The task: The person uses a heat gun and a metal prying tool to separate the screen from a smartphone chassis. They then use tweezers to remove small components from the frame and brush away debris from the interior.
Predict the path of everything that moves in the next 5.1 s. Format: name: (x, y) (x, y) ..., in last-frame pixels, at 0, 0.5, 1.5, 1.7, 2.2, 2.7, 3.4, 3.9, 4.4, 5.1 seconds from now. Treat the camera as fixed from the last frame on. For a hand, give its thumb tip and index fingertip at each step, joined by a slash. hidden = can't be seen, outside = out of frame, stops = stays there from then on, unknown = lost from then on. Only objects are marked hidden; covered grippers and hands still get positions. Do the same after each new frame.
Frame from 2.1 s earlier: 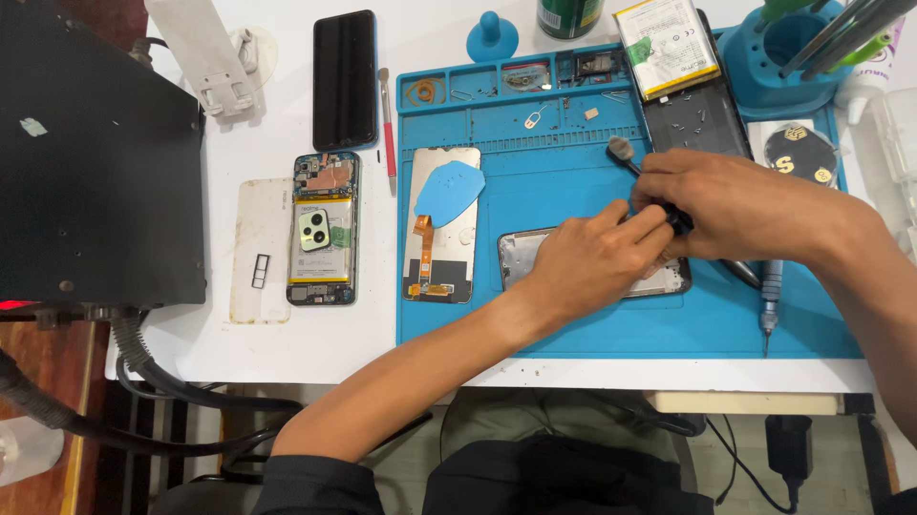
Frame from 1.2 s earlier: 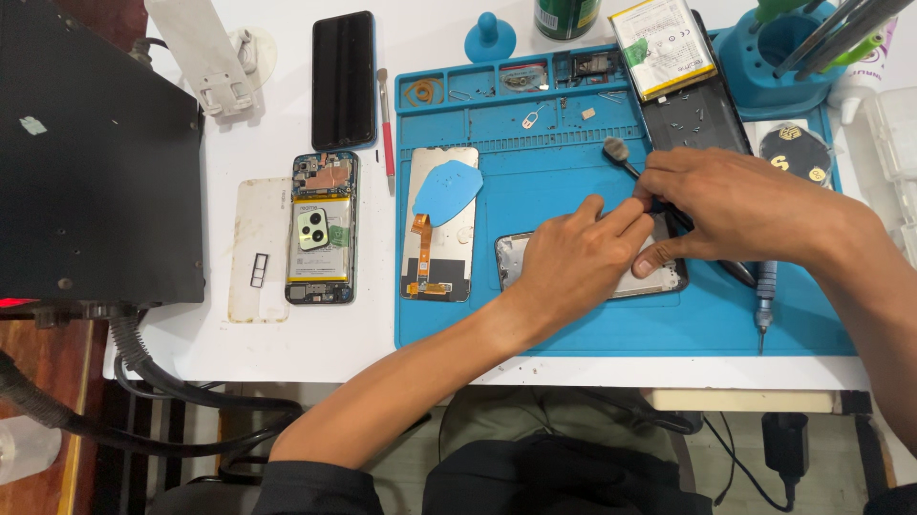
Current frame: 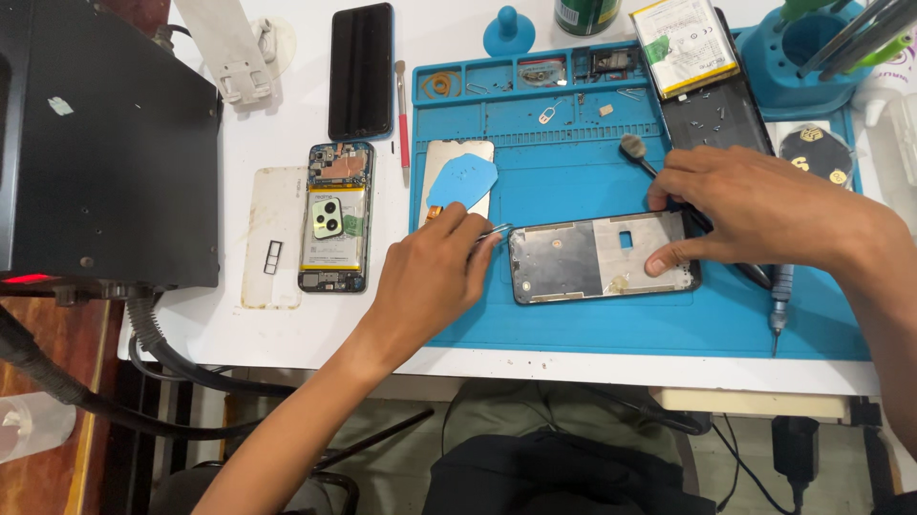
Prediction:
black and silver phone frame: (603, 257) (596, 263) (634, 203) (621, 199) (626, 195) (644, 180) stops
curved metal tweezers: (487, 235) (480, 236) (532, 182) (538, 169) (511, 142) (515, 223) (514, 219) (520, 222) (522, 229) (528, 240)
left hand: (493, 242)/(478, 241) (499, 239)/(496, 227) (581, 198)/(541, 207) (589, 182)/(547, 193) (564, 160)/(514, 173) (511, 241)/(504, 231) (499, 239)/(507, 215) (492, 248)/(507, 214) (492, 255)/(507, 225) (505, 262)/(514, 237)
right hand: (657, 274)/(674, 210) (593, 297)/(598, 221) (764, 103)/(624, 108) (722, 130)/(654, 104) (653, 152)/(657, 146) (679, 130)/(699, 130) (674, 131)/(694, 129) (675, 135)/(696, 128) (676, 139)/(705, 126) (675, 138)/(712, 124)

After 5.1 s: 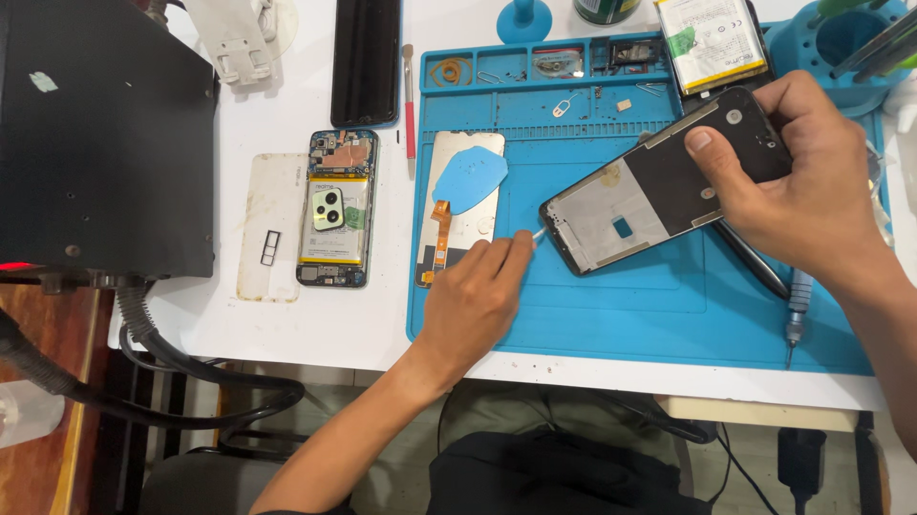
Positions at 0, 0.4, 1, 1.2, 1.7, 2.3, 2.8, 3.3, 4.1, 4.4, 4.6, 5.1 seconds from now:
curved metal tweezers: (536, 237) (529, 228) (539, 237) (541, 242) (532, 229) (529, 220) (525, 217) (528, 218) (536, 226) (537, 231) (527, 223) (529, 217)
left hand: (512, 259)/(522, 234) (516, 250)/(518, 228) (504, 267)/(525, 235) (506, 270)/(526, 239) (526, 248)/(519, 246) (522, 237)/(516, 231) (513, 240)/(514, 220) (515, 241)/(516, 220) (503, 256)/(520, 226) (510, 256)/(522, 226) (524, 232)/(507, 252) (530, 222)/(502, 252)

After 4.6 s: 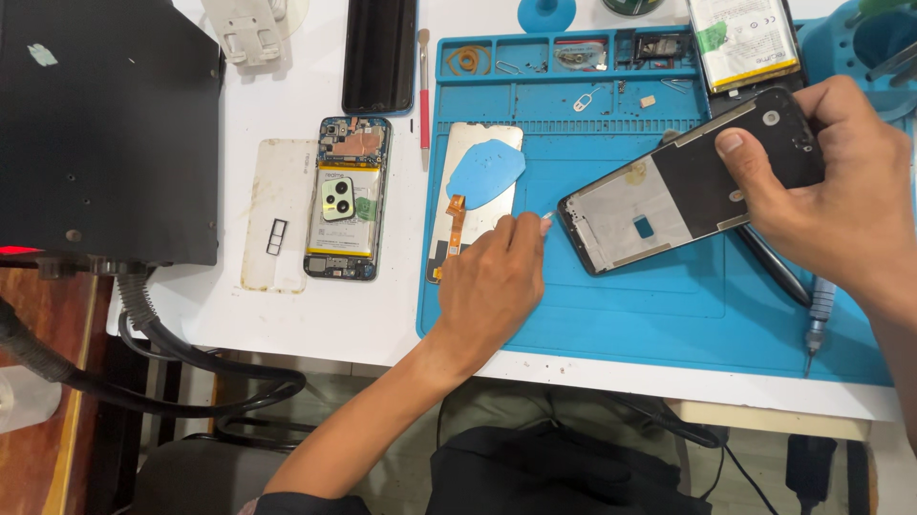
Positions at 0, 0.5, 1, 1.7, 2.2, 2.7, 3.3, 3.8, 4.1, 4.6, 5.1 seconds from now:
black and silver phone frame: (689, 182) (690, 182) (689, 183) (689, 182) (688, 182) (687, 184) (688, 185) (688, 184) (666, 205) (657, 213) (708, 220)
curved metal tweezers: (547, 217) (549, 212) (550, 210) (550, 211) (549, 212) (551, 217) (548, 213) (550, 218) (533, 227) (540, 239) (738, 332)
left hand: (544, 227)/(525, 247) (550, 217)/(519, 247) (550, 218)/(521, 246) (550, 218)/(519, 248) (549, 220)/(519, 248) (552, 226)/(520, 252) (547, 222)/(519, 247) (551, 226)/(522, 251) (527, 249)/(523, 228) (549, 256)/(533, 239) (559, 268)/(555, 247)
right hand: (732, 138)/(778, 134) (735, 139)/(781, 135) (733, 141)/(780, 134) (733, 142)/(782, 133) (732, 144)/(783, 134) (733, 146)/(780, 136) (732, 148)/(781, 136) (730, 146)/(780, 136) (707, 161)/(740, 165) (695, 169)/(709, 163) (787, 155)/(774, 175)

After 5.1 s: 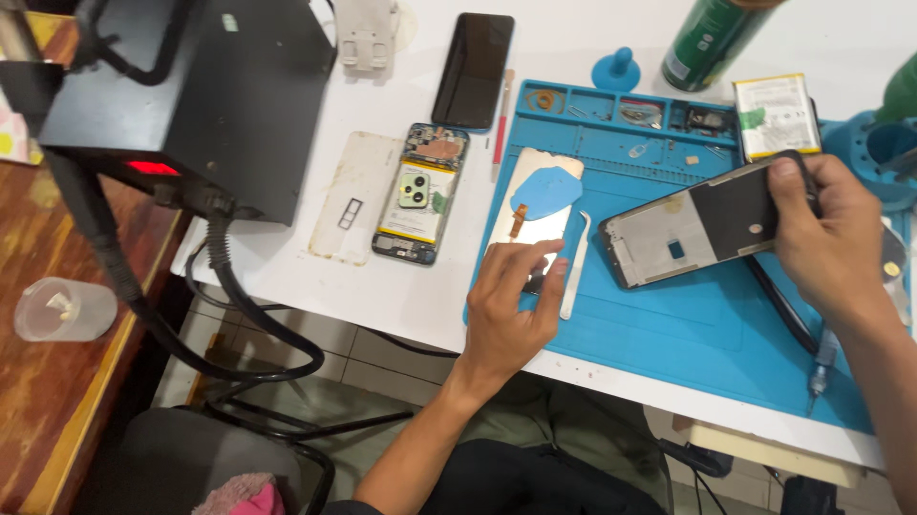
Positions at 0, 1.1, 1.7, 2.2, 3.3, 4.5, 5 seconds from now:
black and silver phone frame: (705, 223) (658, 172) (639, 179) (729, 179) (671, 186) stops
black heat gun handpiece with hose: (34, 103) (316, 31) (248, 42) (363, 182) (460, 260) (456, 279) (452, 303)
left hand: (562, 263)/(559, 242) (284, 49)/(315, 18) (234, 73)/(220, 18) (235, 234)/(296, 190) (519, 180)/(499, 174) (530, 169)/(505, 177) (529, 183)/(493, 180)
right hand: (779, 162)/(767, 181) (759, 108)/(722, 131) (738, 117)/(698, 138) (825, 110)/(814, 140) (724, 116)/(737, 125) (731, 110)/(742, 119) (733, 111)/(745, 119)

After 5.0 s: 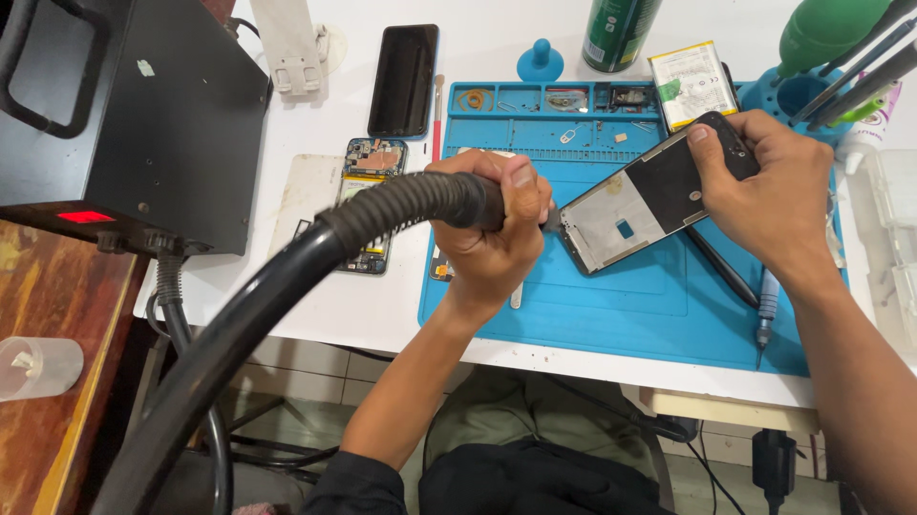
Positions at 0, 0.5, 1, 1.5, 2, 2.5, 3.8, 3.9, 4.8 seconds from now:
black heat gun handpiece with hose: (484, 203) (486, 203) (476, 208) (476, 210) (483, 209) (513, 177) (549, 158) (559, 154) (517, 172)
left hand: (530, 173)/(501, 170) (533, 174)/(501, 172) (524, 175)/(501, 179) (518, 179)/(490, 175) (530, 175)/(500, 172) (565, 146)/(534, 135) (606, 126)/(593, 143) (620, 116)/(604, 149) (571, 136)/(558, 165)
right hand: (698, 131)/(708, 139) (699, 131)/(710, 139) (696, 135)/(703, 140) (696, 133)/(707, 141) (699, 133)/(708, 141) (701, 133)/(707, 140) (725, 123)/(713, 146) stops

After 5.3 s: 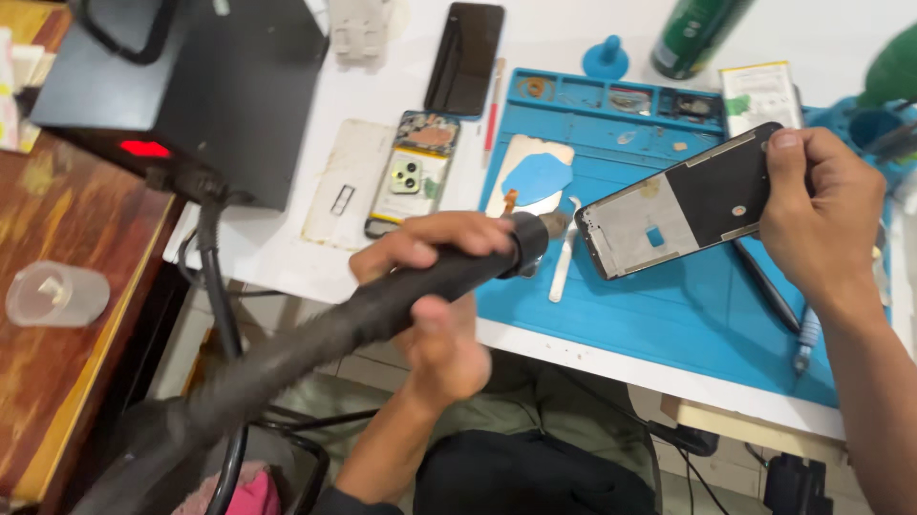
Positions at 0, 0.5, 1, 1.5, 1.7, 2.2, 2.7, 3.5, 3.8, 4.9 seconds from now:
black and silver phone frame: (681, 202) (648, 216) (652, 244) (776, 198) (740, 185) (698, 183) (676, 180) (672, 186) stops
curved metal tweezers: (563, 257) (563, 257) (563, 257) (563, 257) (563, 257) (569, 224) (609, 190) (627, 159) (617, 168) (566, 210)
black heat gun handpiece with hose: (444, 275) (340, 148) (320, 41) (162, 101) (162, 101) (162, 101) hidden hidden hidden hidden
left hand: (437, 304)/(428, 253) (299, 238)/(280, 217) (310, 91)/(309, 79) (200, 181)/(228, 173) (433, 240)/(434, 224) (570, 245)/(555, 237) (600, 212)/(597, 195) (596, 196)/(605, 174) (584, 208)/(595, 185) (552, 234)/(537, 245)
right hand: (782, 132)/(760, 161) (764, 154)/(725, 185) (755, 190)/(719, 214) (892, 122)/(861, 134) (821, 109)/(813, 126) (765, 102)/(761, 112) (742, 96)/(737, 109) (732, 104)/(732, 112) (733, 104)/(735, 110) (739, 112)/(740, 120)

